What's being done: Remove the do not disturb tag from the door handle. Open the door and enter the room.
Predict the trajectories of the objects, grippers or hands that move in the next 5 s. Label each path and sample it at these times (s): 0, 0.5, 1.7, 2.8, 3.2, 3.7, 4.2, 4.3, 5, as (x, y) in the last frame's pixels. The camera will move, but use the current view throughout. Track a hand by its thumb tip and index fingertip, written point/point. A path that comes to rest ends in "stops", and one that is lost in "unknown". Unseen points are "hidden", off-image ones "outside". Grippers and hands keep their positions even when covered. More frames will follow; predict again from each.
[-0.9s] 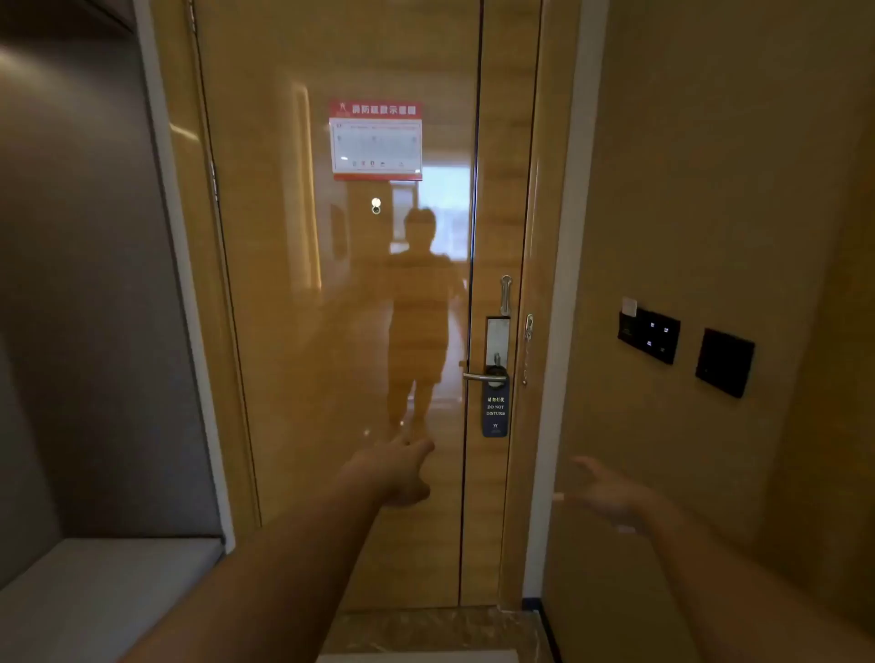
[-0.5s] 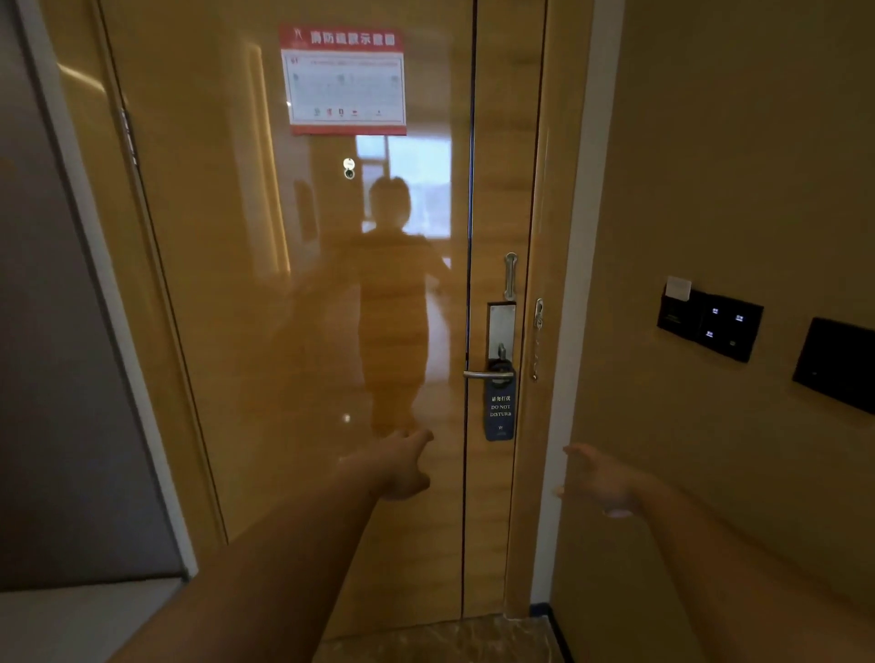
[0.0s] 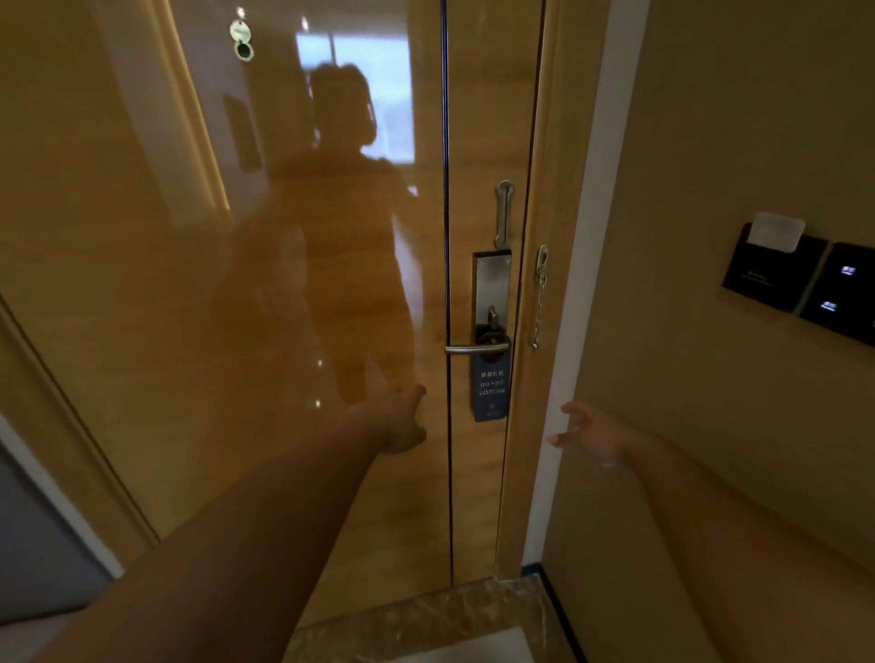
dark do not disturb tag: (491, 379) (491, 379) (446, 400) (554, 424) (541, 413) (568, 411) (603, 528) (611, 574) outside
glossy wooden door: (301, 246) (301, 246) (301, 246) (378, 278) (363, 277) (348, 270) (323, 321) (313, 331) (178, 506)
left hand: (422, 430)/(418, 383) (473, 368)/(463, 335) (390, 359)/(396, 350) (499, 333)/(495, 373) (501, 336)/(499, 368) (519, 382)/(505, 423) (526, 508)/(475, 538) (508, 542)/(465, 579) outside
right hand: (545, 435)/(559, 402) (510, 370)/(515, 368) (448, 366)/(450, 367) (552, 378)/(550, 387) (543, 366)/(536, 381) (557, 369)/(545, 384) (601, 480)/(578, 488) (608, 524)/(584, 531) outside

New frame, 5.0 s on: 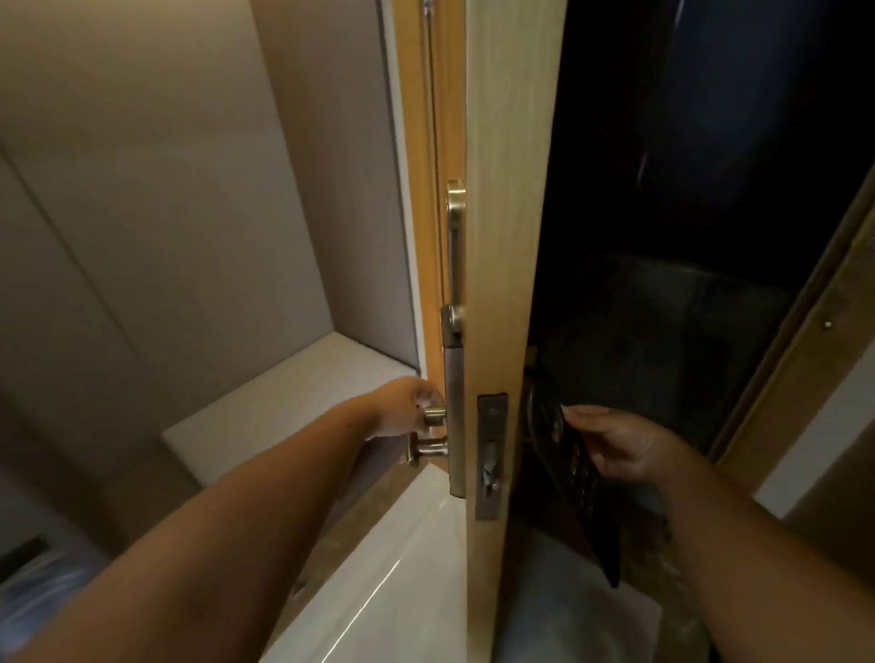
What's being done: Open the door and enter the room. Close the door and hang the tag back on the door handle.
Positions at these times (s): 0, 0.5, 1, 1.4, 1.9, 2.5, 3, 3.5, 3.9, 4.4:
dark do not disturb tag: (574, 472) (474, 447) (406, 406) (359, 420) (325, 458) (281, 465) (305, 481) (305, 481) hidden hidden
glossy wooden door: (481, 273) (392, 269) (316, 264) (297, 265) (287, 269) (280, 274) (304, 279) (390, 278) (545, 280) (628, 223)
right hand: (563, 416)/(547, 421) (446, 393)/(441, 406) (372, 373)/(375, 387) (331, 386)/(334, 398) (297, 422)/(307, 437) (279, 440)/(290, 441) (343, 429)/(340, 427) (467, 427)/(462, 429) (621, 419)/(613, 423) (800, 336)/(753, 356)

